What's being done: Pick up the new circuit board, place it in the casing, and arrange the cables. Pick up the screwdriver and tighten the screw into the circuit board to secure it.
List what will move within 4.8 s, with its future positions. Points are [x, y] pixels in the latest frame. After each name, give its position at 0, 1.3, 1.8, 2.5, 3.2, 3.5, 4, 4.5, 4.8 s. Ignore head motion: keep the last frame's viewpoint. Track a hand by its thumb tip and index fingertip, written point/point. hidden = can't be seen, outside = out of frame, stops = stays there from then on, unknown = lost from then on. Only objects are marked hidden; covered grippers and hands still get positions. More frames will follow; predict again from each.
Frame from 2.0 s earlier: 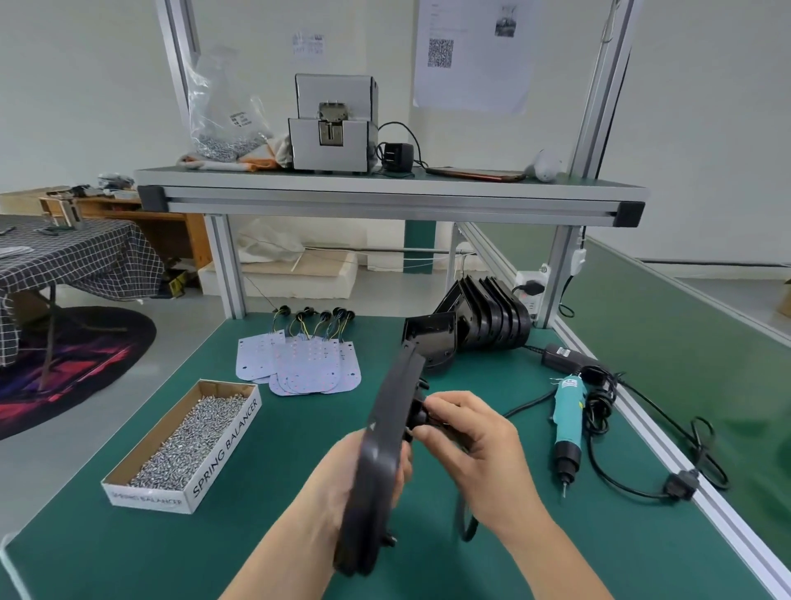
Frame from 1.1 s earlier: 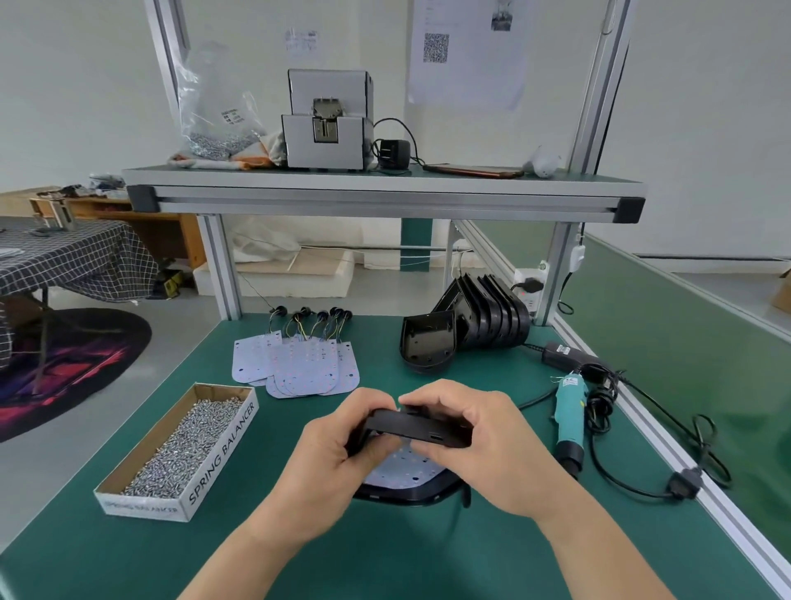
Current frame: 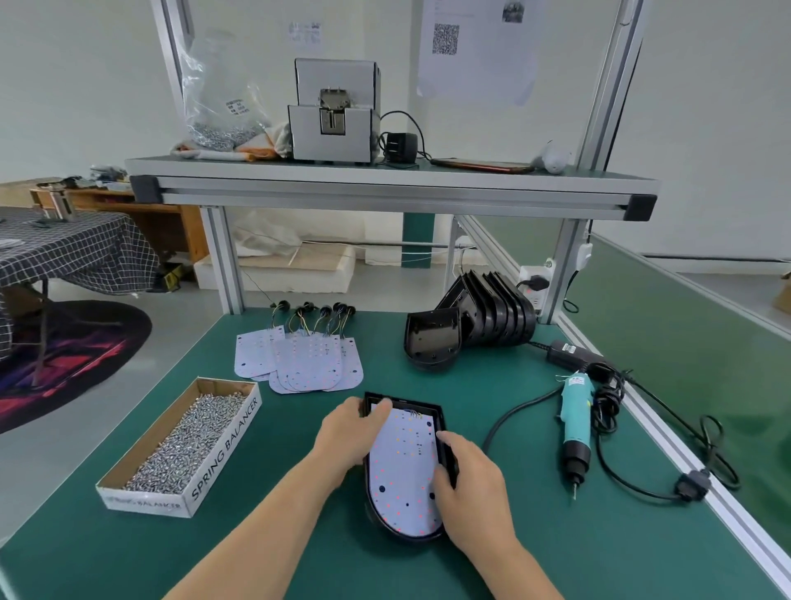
teal electric screwdriver: [576, 424] [576, 424] [576, 424] [582, 406] [506, 332] [505, 323] [496, 329] stops
left hand: [385, 398]/[373, 416] [303, 386]/[310, 385] [414, 418]/[418, 421] [415, 424]/[412, 418] stops
right hand: [437, 467]/[431, 433] [440, 462]/[434, 420] [434, 435]/[437, 408] [567, 393]/[574, 395] [490, 312]/[500, 309] [489, 302]/[500, 315] [477, 312]/[485, 323] stops

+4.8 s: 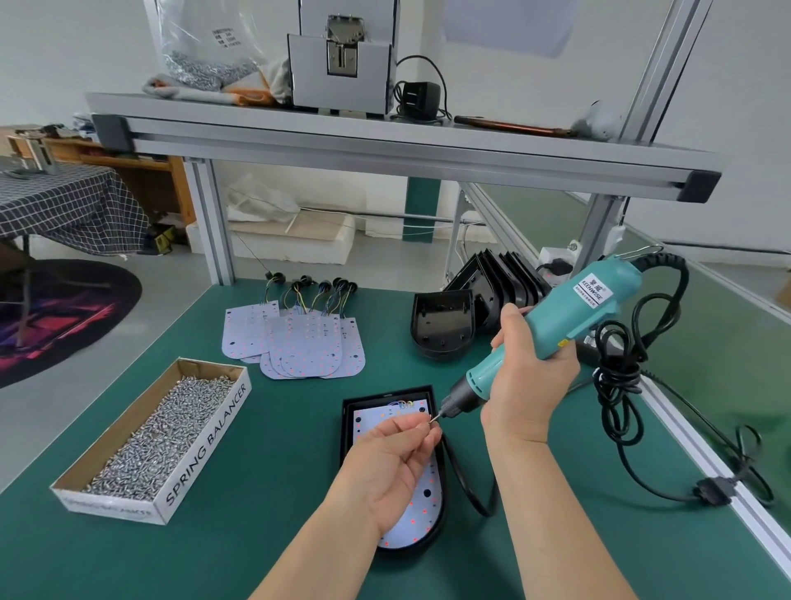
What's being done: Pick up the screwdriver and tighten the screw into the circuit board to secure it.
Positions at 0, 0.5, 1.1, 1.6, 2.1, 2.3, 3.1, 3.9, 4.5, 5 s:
black casing with white circuit board: [410, 489] [410, 489] [395, 464] [409, 471] [408, 475] [408, 475] [409, 476] [399, 470] [393, 463] [393, 463]
teal electric screwdriver: [545, 333] [557, 354] [569, 338] [531, 332] [510, 334] [502, 332] [544, 324] [542, 345] [547, 354] [563, 366]
left hand: [427, 433]/[428, 422] [428, 433]/[429, 426] [421, 449]/[427, 437] [414, 449]/[413, 417] [419, 449]/[415, 417] [417, 448]/[416, 415] [415, 447]/[418, 415] [424, 443]/[422, 417] [419, 436]/[426, 462] [411, 470]/[415, 471]
right hand: [509, 307]/[516, 321] [527, 324]/[536, 338] [536, 309]/[542, 324] [495, 311]/[503, 330] [475, 318]/[483, 332] [466, 320]/[474, 336] [502, 299]/[507, 316] [502, 317]/[505, 338] [501, 317]/[505, 334] [519, 324]/[525, 352]

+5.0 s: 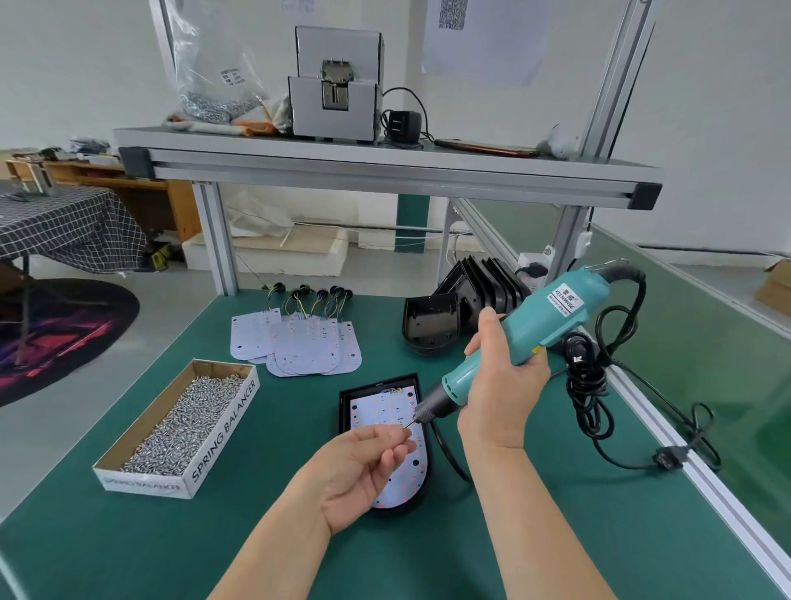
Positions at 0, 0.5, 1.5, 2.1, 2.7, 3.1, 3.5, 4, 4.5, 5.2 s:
black casing with white circuit board: [387, 435] [387, 435] [386, 444] [409, 445] [407, 445] [408, 445] [412, 460] [420, 475] [411, 474] [411, 474]
teal electric screwdriver: [517, 340] [517, 353] [517, 364] [493, 375] [477, 374] [471, 374] [476, 394] [494, 396] [549, 413] [564, 422]
left hand: [403, 439]/[407, 440] [400, 452]/[399, 449] [356, 425]/[319, 444] [392, 449]/[382, 444] [394, 444]/[387, 439] [396, 444]/[387, 439] [395, 461]/[384, 452] [402, 474]/[388, 468] [334, 456]/[349, 434] [379, 456]/[388, 453]
right hand: [486, 311]/[491, 334] [489, 323]/[496, 343] [486, 335]/[496, 355] [458, 356]/[461, 371] [441, 357]/[450, 372] [437, 360]/[451, 386] [437, 375]/[444, 391] [447, 384]/[452, 394] [524, 373]/[529, 388] [539, 374]/[530, 375]

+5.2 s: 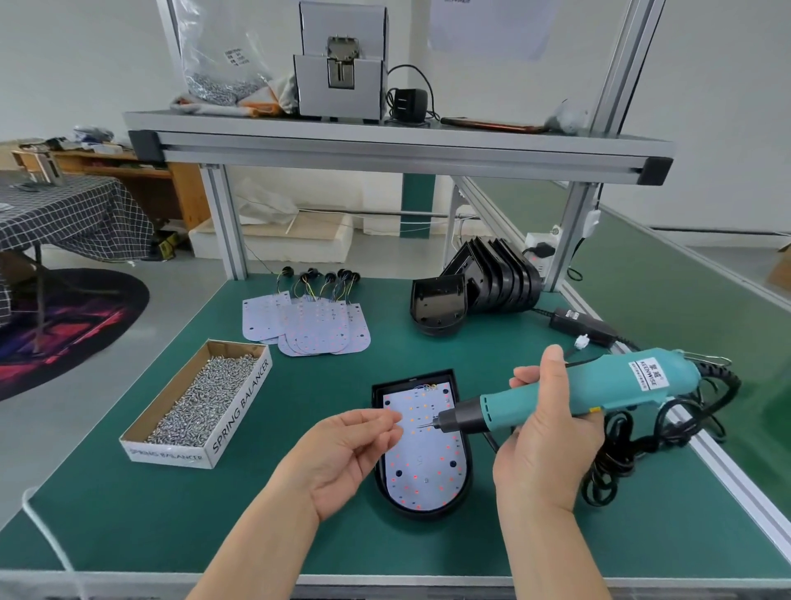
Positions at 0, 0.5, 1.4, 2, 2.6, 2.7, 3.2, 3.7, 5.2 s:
black casing with white circuit board: [421, 444] [421, 444] [421, 444] [421, 444] [438, 445] [437, 443] [434, 443] [432, 444] [439, 432]
teal electric screwdriver: [571, 390] [572, 387] [563, 386] [577, 353] [487, 304] [474, 304] [453, 303] [449, 307] [652, 423]
left hand: [391, 427]/[399, 424] [393, 433]/[398, 424] [412, 442]/[416, 432] [365, 413]/[356, 434] [422, 427]/[418, 424] [421, 428]/[419, 423] [422, 426]/[420, 420] [421, 428]/[420, 423] [418, 415]/[396, 430]
right hand: [547, 344]/[538, 347] [559, 346]/[542, 351] [538, 347]/[540, 367] [553, 320]/[555, 339] [458, 289]/[461, 303] [445, 291]/[449, 306] [427, 293]/[432, 313] [418, 301]/[429, 318] [549, 356]/[557, 344]

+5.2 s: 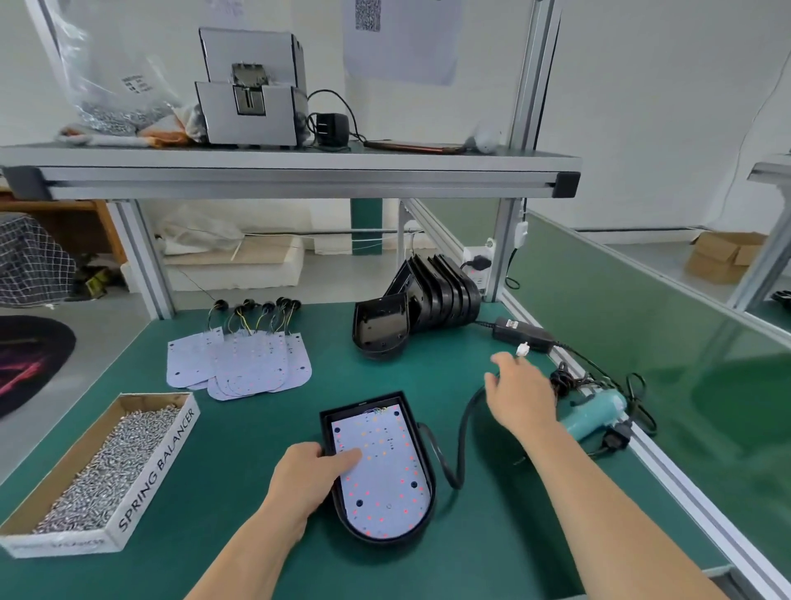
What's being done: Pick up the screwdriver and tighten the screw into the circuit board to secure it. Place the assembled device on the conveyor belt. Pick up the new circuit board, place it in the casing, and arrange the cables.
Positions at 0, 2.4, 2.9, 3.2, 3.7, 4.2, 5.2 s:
black casing with white circuit board: [378, 469] hidden hidden hidden outside hidden hidden

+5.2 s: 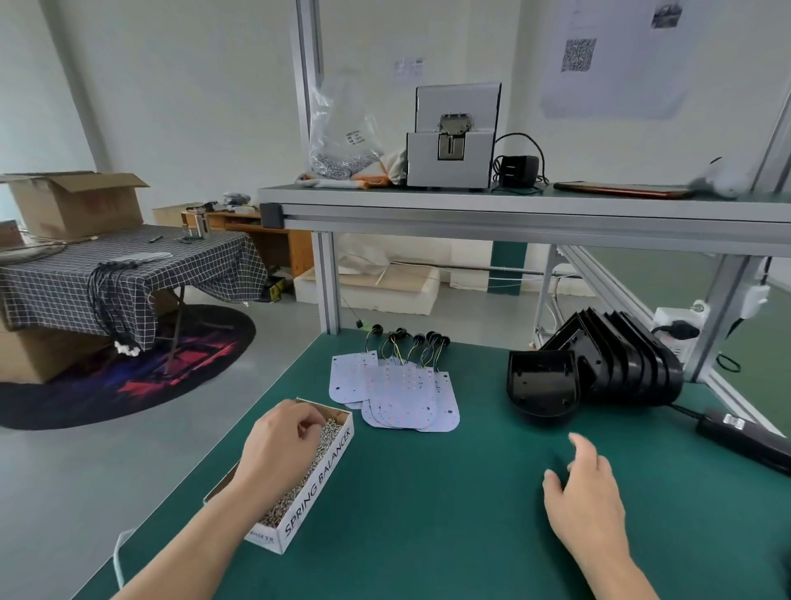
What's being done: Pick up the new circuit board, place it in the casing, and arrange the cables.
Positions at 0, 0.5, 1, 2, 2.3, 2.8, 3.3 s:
white circuit board with cable: [402, 395] [402, 395] [398, 398] [373, 366] [368, 342] [438, 303] [379, 367]
empty black casing: [543, 382] [543, 382] [543, 382] [541, 425] [554, 475] [559, 563] [559, 563]
left hand: [312, 425]/[326, 429] [376, 354]/[399, 340] [385, 362]/[388, 362] [372, 293]/[396, 274] [402, 237]/[430, 221] [472, 131]/[500, 86] [383, 247]/[436, 219]
right hand: [550, 472]/[574, 437] [546, 436]/[546, 403] [546, 435]/[548, 404] [547, 473]/[558, 465] [551, 535]/[557, 518] outside/[533, 557] [461, 531]/[437, 517]

